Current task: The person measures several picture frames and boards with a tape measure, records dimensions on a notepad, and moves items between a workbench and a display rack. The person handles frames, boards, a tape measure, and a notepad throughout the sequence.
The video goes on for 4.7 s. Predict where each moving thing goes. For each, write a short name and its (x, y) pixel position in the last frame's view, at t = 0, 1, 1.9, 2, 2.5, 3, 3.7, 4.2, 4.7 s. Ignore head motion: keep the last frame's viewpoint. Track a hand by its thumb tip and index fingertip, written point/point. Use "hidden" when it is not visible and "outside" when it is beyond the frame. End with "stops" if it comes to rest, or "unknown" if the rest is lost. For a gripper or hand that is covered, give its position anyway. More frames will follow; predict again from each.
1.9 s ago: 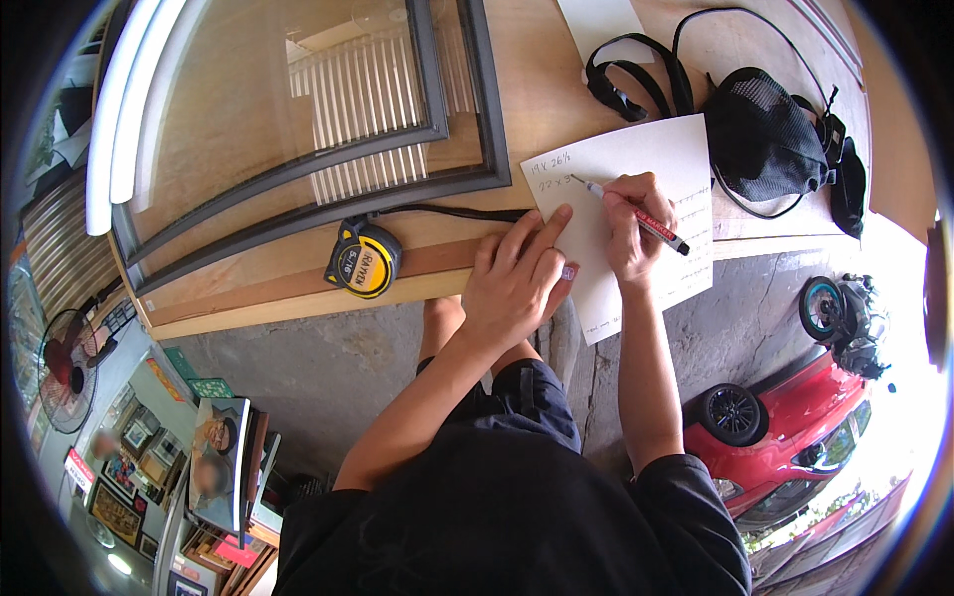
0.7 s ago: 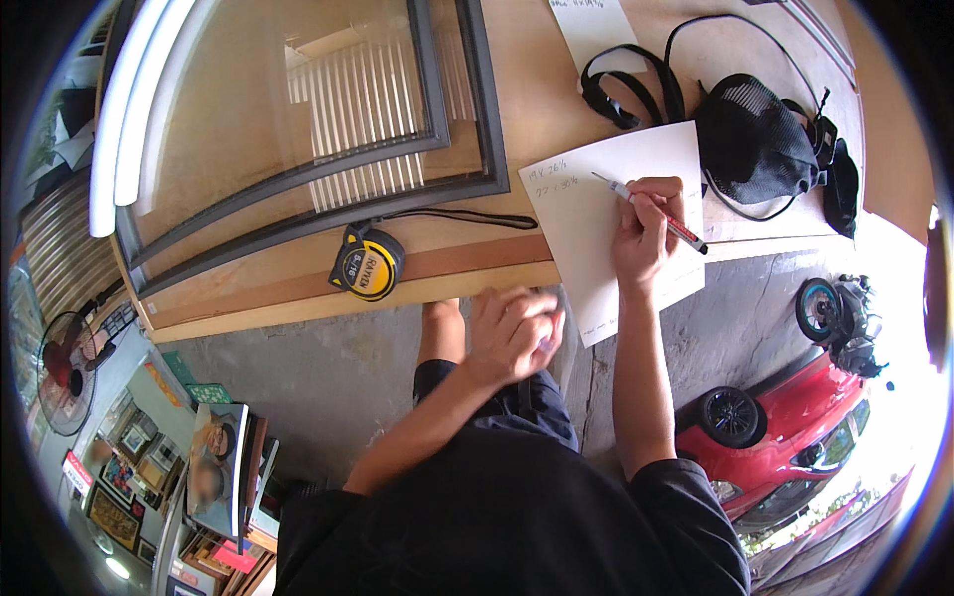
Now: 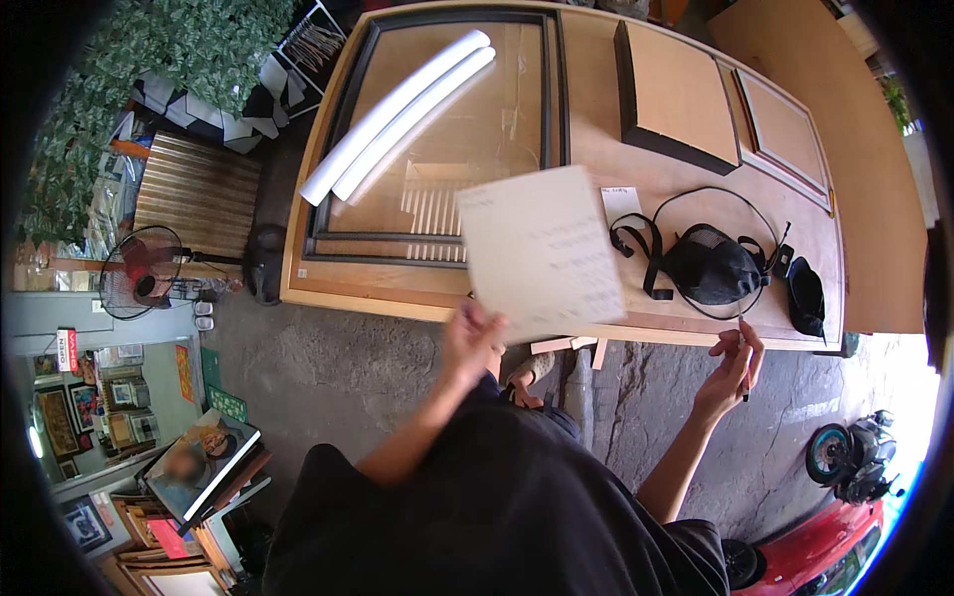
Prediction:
white note card with black back: (541, 253) (431, 212) stops
red and gray marker pen: (744, 362) (436, 283) (402, 269) (404, 253) (442, 296) (480, 298) (603, 114) (612, 109) (521, 116)
yellow and black tape measure: (490, 296) (490, 296) (490, 296) (497, 296) (476, 333) (491, 346) (731, 217) (725, 189) (744, 224)
thin tan backing board: (681, 92) (681, 92) (681, 92) (681, 92) (681, 92) (681, 92) (681, 92) (675, 91) (625, 80)
left hand: (502, 316)/(480, 322) (417, 288)/(391, 287) (386, 261)/(375, 297) (386, 259)/(383, 292) (454, 313)/(457, 314) (488, 321)/(481, 334) (620, 120)/(607, 118) (634, 125)/(622, 128) (547, 126)/(538, 127)
right hand: (745, 340)/(738, 320) (421, 264)/(420, 276) (486, 313)/(491, 276) (490, 317)/(492, 283) (464, 334)/(488, 314) (470, 346)/(491, 311) (738, 194)/(729, 200) (732, 170)/(725, 175) (753, 205)/(743, 208)

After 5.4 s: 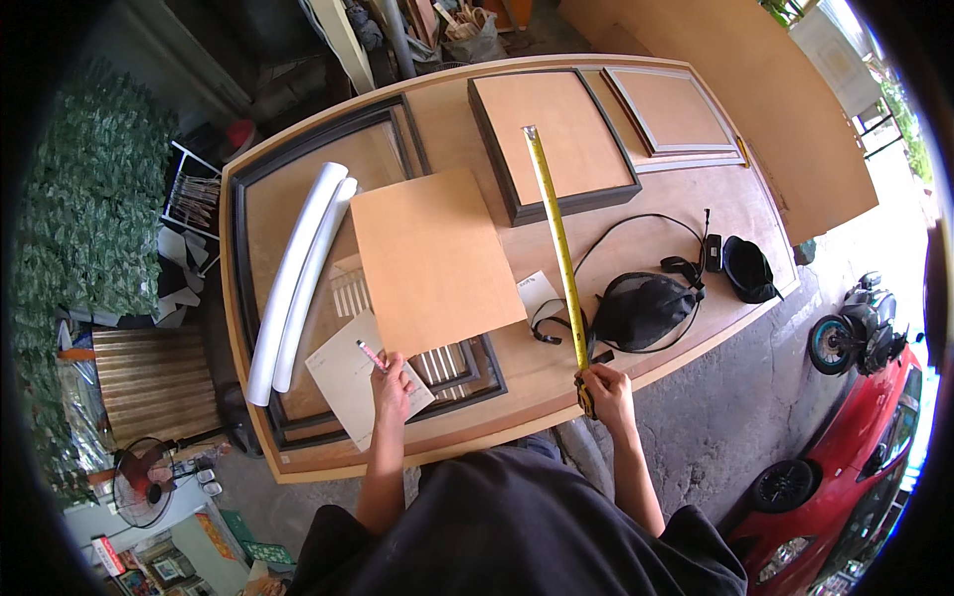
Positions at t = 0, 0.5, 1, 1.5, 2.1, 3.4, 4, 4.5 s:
red and gray marker pen: (374, 358) (459, 376) (494, 171) (506, 178) (505, 176) (501, 174) (507, 164) (635, 224)
yellow and black tape measure: (587, 395) (538, 445) (606, 453) (674, 402) (685, 397) stops
left hand: (399, 353)/(396, 349) (475, 379)/(473, 372) (526, 189)/(518, 198) (512, 181)/(493, 159) (515, 185)/(495, 157) (514, 184)/(499, 153) (517, 174)/(510, 150) (614, 220)/(634, 199)
right hand: (586, 373)/(581, 376) (536, 424)/(537, 422) (603, 435)/(600, 437) (675, 380)/(673, 385) (685, 378)/(683, 385) (678, 374)/(672, 384) stops

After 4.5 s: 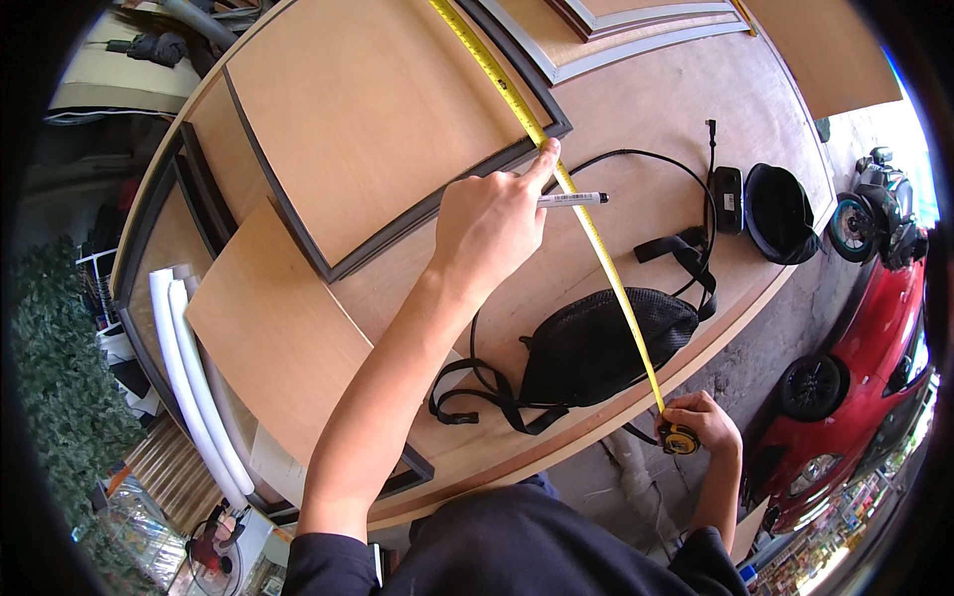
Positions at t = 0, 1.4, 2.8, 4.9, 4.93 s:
red and gray marker pen: (566, 200) (578, 172) (298, 235) (308, 425) (300, 440)
yellow and black tape measure: (678, 437) (699, 426) (563, 137) hidden hidden
left hand: (524, 200)/(556, 146) (555, 164)/(564, 140) (324, 237)/(324, 226) (344, 411)/(337, 405) (323, 418)/(321, 413)
right hand: (666, 414)/(659, 423) (687, 405)/(681, 419) (543, 144)/(557, 145) (463, 364)/(454, 308) (453, 361)/(446, 312)

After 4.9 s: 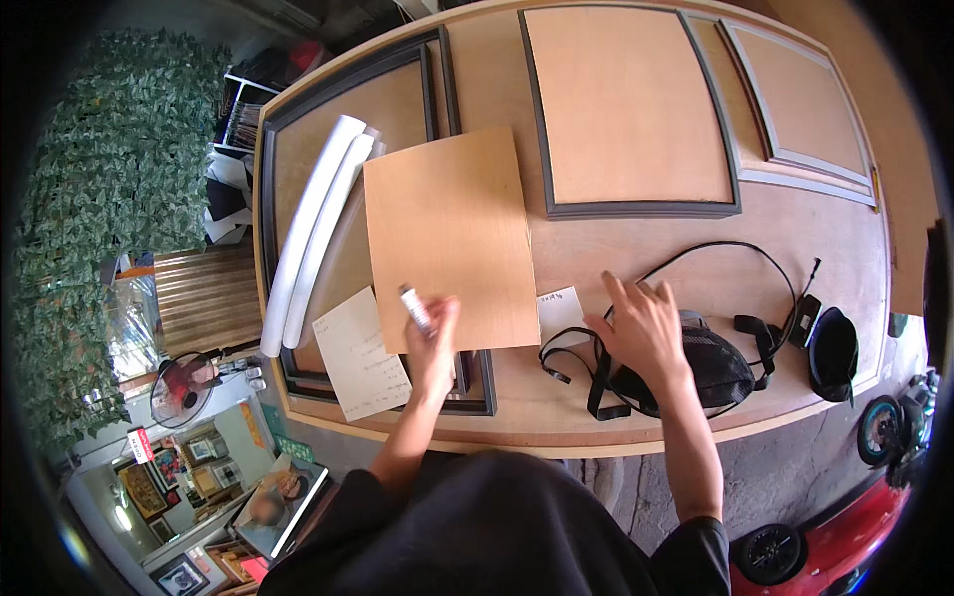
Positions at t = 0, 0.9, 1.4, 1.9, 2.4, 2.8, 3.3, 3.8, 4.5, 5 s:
white note card with black back: (362, 353) (362, 353) (362, 353) (394, 337) (379, 353) stops
red and gray marker pen: (417, 313) (332, 356) (334, 371) (356, 403) (351, 424) (314, 429) (348, 338) (365, 337) (371, 335) (372, 332)
thin tan backing board: (450, 240) (410, 258) (621, 82) (635, 89) stops
left hand: (456, 306)/(450, 302) (359, 360)/(362, 363) (339, 384)/(355, 382) (365, 400)/(371, 400) (349, 436)/(353, 429) (319, 451)/(332, 452) (335, 436)/(348, 445) (394, 459)/(402, 468) (386, 451)/(393, 462) (378, 443)/(387, 453)
right hand: (594, 315)/(612, 277) (454, 371)/(470, 352) (659, 178)/(673, 160) (652, 267)/(641, 278) (327, 425)/(333, 414) (297, 433)/(289, 431) (336, 335)/(338, 330) (354, 336)/(357, 337) (359, 333)/(363, 334) (360, 330)/(364, 332)

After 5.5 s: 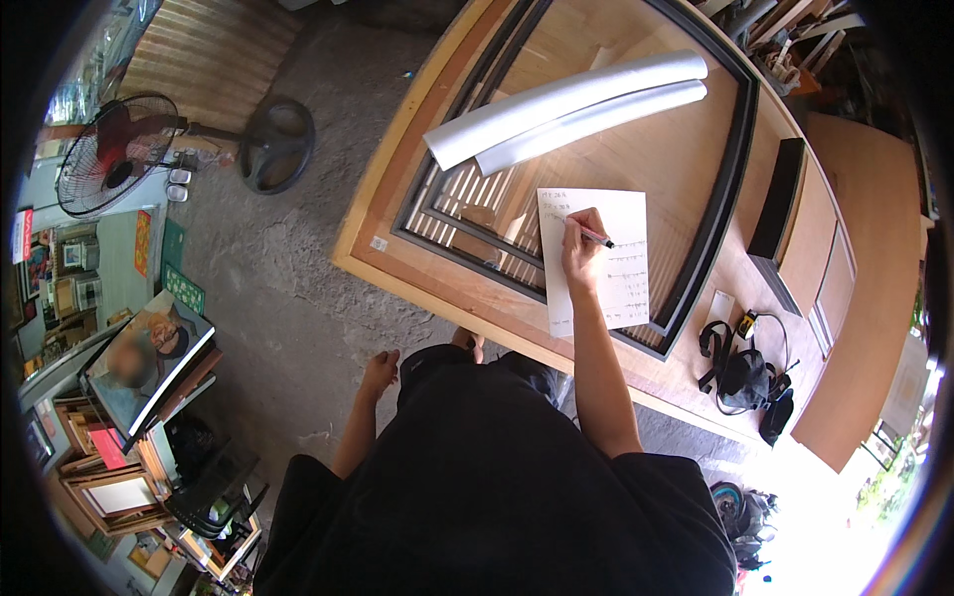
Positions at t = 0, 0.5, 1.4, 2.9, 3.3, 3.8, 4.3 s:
white note card with black back: (595, 261) (595, 261) (595, 261) (595, 261) (595, 261) (601, 256) (578, 293)
red and gray marker pen: (590, 234) (590, 232) (627, 237) (654, 420) (531, 301) (538, 273) (501, 323)
yellow and black tape measure: (747, 323) (747, 323) (747, 323) (747, 323) (747, 323) (745, 322) (645, 344)
left hand: (397, 350)/(397, 365) (397, 346)/(397, 361) (397, 328)/(406, 336) (616, 422)/(601, 442) (537, 324)/(532, 330) (548, 287)/(533, 288) (532, 345)/(526, 302)
right hand: (574, 219)/(571, 227) (576, 220)/(574, 226) (626, 219)/(611, 224) (638, 419)/(596, 407) (721, 338)/(737, 326) (729, 312)/(746, 304) (745, 273)/(751, 260)

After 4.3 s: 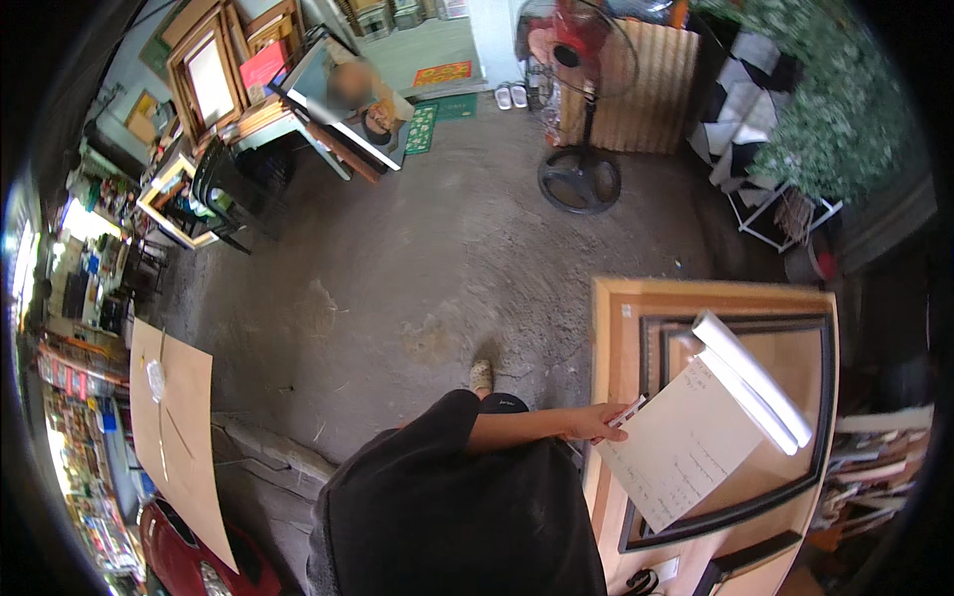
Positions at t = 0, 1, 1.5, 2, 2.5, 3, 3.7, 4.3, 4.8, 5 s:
white note card with black back: (681, 443) (381, 221) (283, 197) (307, 152) (277, 142) (308, 113) (323, 106) (331, 105) stops
red and gray marker pen: (625, 414) (356, 244) (306, 199) (301, 167) hidden hidden hidden hidden hidden hidden
yellow and black tape measure: (617, 534) (460, 208) (404, 110) (367, 94) (341, 65) (341, 63) (342, 61) (372, 45) (380, 43) (381, 42)
portrait painting on canvas: (353, 98) (353, 98) (353, 98) (353, 98) (353, 98) (352, 105) (363, 96) (393, 84) (401, 82) (402, 82)
left hand: (627, 440)/(642, 422) (365, 246)/(371, 240) (302, 202)/(314, 196) (305, 163)/(311, 163) (280, 148)/(289, 149) (311, 115)/(321, 114) (325, 109)/(335, 105) (337, 106)/(342, 99) stops
right hand: (716, 551)/(720, 553) (458, 178)/(452, 189) (395, 94)/(394, 100) (356, 89)/(358, 92) (333, 68)/(333, 60) (325, 70)/(313, 65) (341, 62)/(326, 56) (370, 48)/(358, 41) (378, 46)/(368, 38) (378, 46)/(368, 37)

